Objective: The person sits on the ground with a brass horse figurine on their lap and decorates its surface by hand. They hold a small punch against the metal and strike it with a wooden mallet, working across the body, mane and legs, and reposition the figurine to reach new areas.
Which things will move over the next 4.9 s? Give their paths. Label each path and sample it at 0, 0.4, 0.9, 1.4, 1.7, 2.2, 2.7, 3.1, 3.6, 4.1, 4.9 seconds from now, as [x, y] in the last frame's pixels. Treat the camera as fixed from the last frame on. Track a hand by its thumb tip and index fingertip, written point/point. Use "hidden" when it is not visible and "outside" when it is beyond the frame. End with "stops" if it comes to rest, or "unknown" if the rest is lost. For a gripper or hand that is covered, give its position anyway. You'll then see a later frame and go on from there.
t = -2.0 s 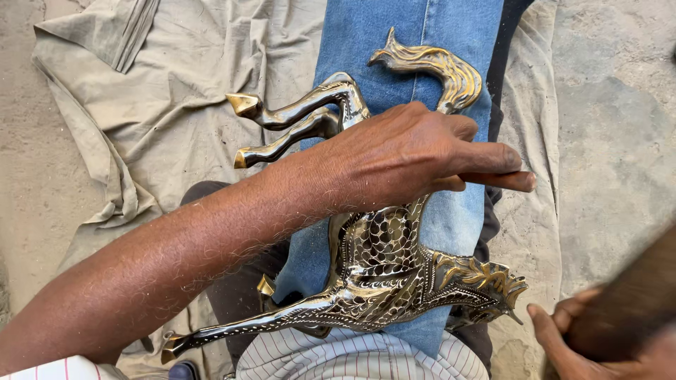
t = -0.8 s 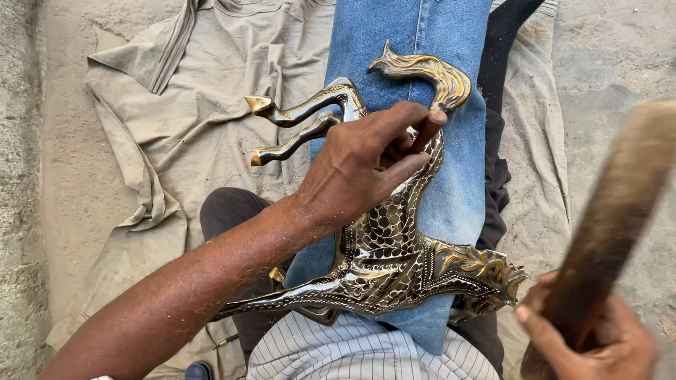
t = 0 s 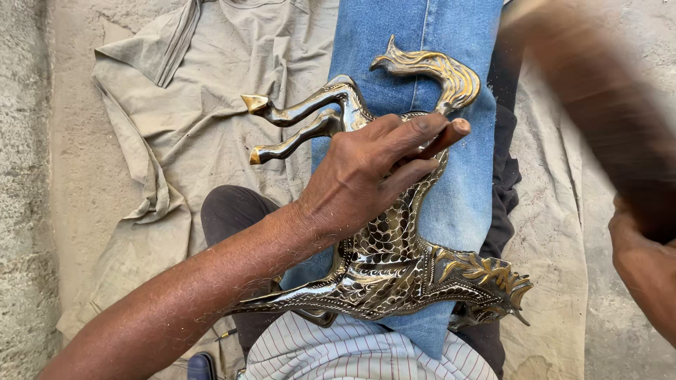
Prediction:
wooden mallet stick: [607, 116] [554, 117] [642, 116] [642, 145] [580, 178] [631, 187] [637, 265] [591, 208] [630, 194] [634, 171] [584, 184]
dark brown engraving punch: [439, 141] [441, 140] [446, 139] [446, 142] [448, 147] [451, 151] [452, 156] [453, 160] [407, 142] [419, 156] [427, 158]
left hand: [433, 169]/[443, 114] [434, 170]/[445, 116] [433, 169]/[453, 116] [430, 169]/[457, 121] [431, 173]/[463, 126] [437, 173]/[468, 135] [435, 178]/[472, 135] [440, 178]/[476, 146] [410, 173]/[418, 125] [414, 179]/[425, 139] [416, 183]/[436, 142]
right hand: [621, 223]/[621, 182] [593, 189]/[593, 153] [590, 204]/[598, 189] [599, 239]/[609, 216] [592, 242]/[606, 210] [580, 255]/[593, 241] [575, 261]/[589, 250] [573, 274]/[591, 255] [610, 273]/[616, 271] [608, 263]/[615, 262] [606, 251]/[617, 247]

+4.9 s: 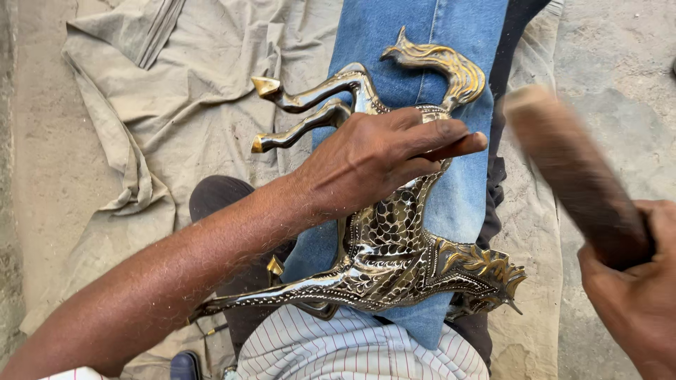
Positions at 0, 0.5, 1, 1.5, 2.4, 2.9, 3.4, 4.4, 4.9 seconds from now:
wooden mallet stick: [581, 179] [640, 172] [634, 240] [634, 241] [625, 282] [583, 231] [622, 270] [557, 158] [584, 128]
dark brown engraving punch: [454, 148] [460, 147] [461, 152] [463, 160] [461, 172] [464, 177] [455, 144] [433, 129] [441, 126]
left hand: [440, 173]/[466, 131] [448, 172]/[480, 134] [448, 172]/[483, 133] [439, 179]/[478, 141] [443, 184]/[486, 166] [435, 176]/[484, 172] [441, 170]/[470, 120] [428, 156]/[442, 99] [428, 161]/[447, 102]
right hand: [600, 243]/[610, 239] [581, 240]/[595, 229] [586, 229]/[594, 236] [570, 251]/[591, 242] [566, 250]/[597, 240] [565, 263]/[593, 253] [557, 261]/[579, 261] [594, 213]/[597, 213] [589, 215]/[593, 215]

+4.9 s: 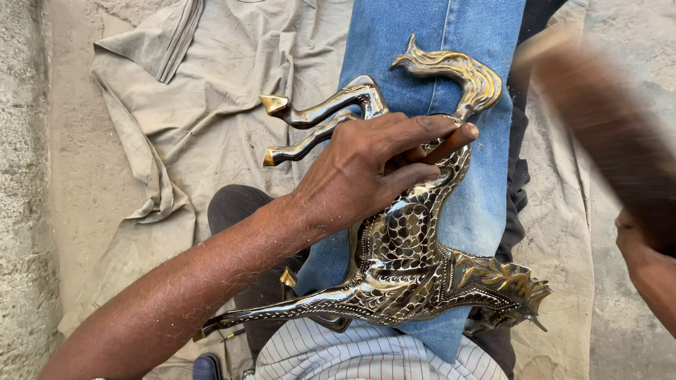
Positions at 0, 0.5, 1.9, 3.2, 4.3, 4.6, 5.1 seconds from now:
wooden mallet stick: [613, 132] [656, 131] [595, 186] [666, 259] [668, 257] [674, 235] [622, 276]
dark brown engraving punch: [448, 145] [451, 148] [442, 168] [453, 159] [450, 149] [452, 133] [487, 150]
left hand: [435, 180]/[453, 121] [436, 182]/[459, 125] [426, 189]/[455, 145] [444, 188]/[462, 134] [438, 177]/[452, 124] [446, 174]/[464, 119] [484, 187]/[502, 133]
right hand: [619, 226]/[624, 225] [610, 223]/[615, 223] [611, 252]/[623, 231] [606, 254]/[642, 235] [628, 237]/[638, 227] [602, 279]/[630, 266] [526, 330]/[554, 307]

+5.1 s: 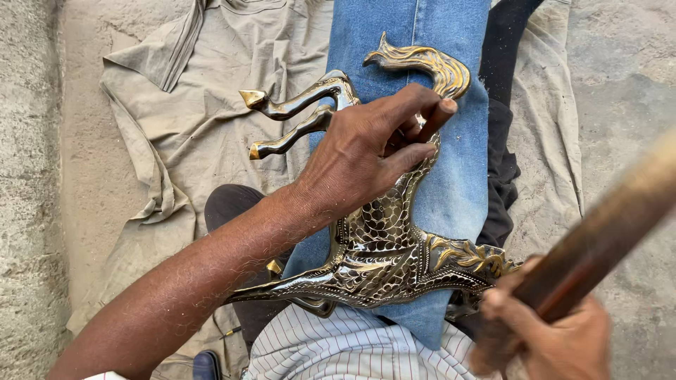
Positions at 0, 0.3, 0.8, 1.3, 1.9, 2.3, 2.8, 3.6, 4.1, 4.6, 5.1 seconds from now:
wooden mallet stick: [586, 248] [633, 236] [581, 138] [578, 143] [651, 104] [631, 113] [649, 187] [596, 176] [619, 188] [637, 257] [639, 290]
dark brown engraving punch: [433, 122] [430, 123] [438, 119] [443, 120] [448, 121] [449, 122] [452, 127] [451, 135] [452, 139] [471, 143] [468, 161]
left hand: [435, 158]/[442, 105] [434, 150]/[439, 105] [438, 150]/[438, 96] [436, 153]/[446, 95] [439, 153]/[452, 92] [435, 153]/[453, 98] [434, 154]/[461, 106] [435, 158]/[467, 116] [433, 158]/[469, 117] [452, 159]/[493, 115] [444, 172]/[498, 156]
right hand: [498, 305]/[525, 282] [554, 277]/[583, 244] [618, 223]/[636, 197] [643, 195]/[641, 176] [621, 189]/[626, 160] [632, 208]/[630, 185] [596, 221]/[608, 212] [597, 237]/[605, 222] [593, 249]/[605, 227] [576, 256]/[591, 254] [595, 262]/[623, 252]

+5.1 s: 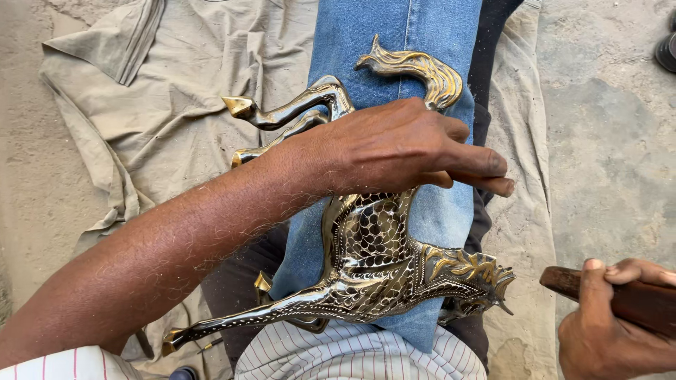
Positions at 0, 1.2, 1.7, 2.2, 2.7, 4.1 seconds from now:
wooden mallet stick: [628, 299] [609, 193] [574, 188] [616, 239] [613, 240] [610, 260]
dark brown engraving punch: [481, 182] [469, 159] [461, 160] [471, 159] [460, 162] [432, 181]
left hand: [454, 191]/[513, 179] [447, 178]/[483, 144] [444, 175]/[471, 148] [465, 174]/[485, 144] [443, 180]/[473, 149] [416, 193]/[451, 171]
right hand: [586, 270]/[613, 262] [562, 245]/[587, 226] [571, 241]/[596, 218] [557, 238]/[575, 224] [564, 225]/[584, 215] [555, 255]/[575, 255]

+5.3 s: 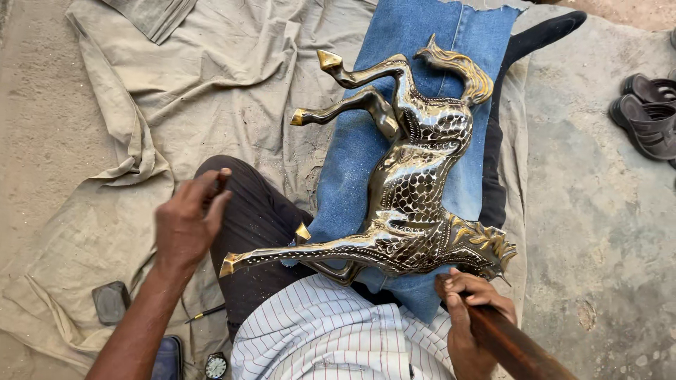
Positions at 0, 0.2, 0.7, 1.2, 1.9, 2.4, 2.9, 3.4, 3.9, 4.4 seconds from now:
wooden mallet stick: [512, 343] [510, 351] [523, 349] [533, 334] [534, 302] [548, 282] [565, 278] [572, 277] [542, 235] [540, 243]
dark brown engraving punch: [214, 188] [175, 190] hidden hidden hidden hidden hidden hidden hidden hidden
left hand: [229, 196]/[216, 171] [197, 199]/[169, 176] outside outside/[447, 356] [427, 215]/[448, 169] [426, 210]/[446, 165] [428, 214]/[450, 169] [423, 217]/[448, 175] [423, 216]/[450, 180] [423, 220]/[452, 183]
right hand: [455, 294]/[478, 298] [450, 298]/[474, 302] [465, 302]/[489, 303] [476, 299]/[495, 297] [494, 294]/[516, 281] [506, 286]/[526, 269] [532, 287]/[534, 283] [538, 285]/[544, 286] [527, 283]/[534, 283] [527, 280]/[535, 279]

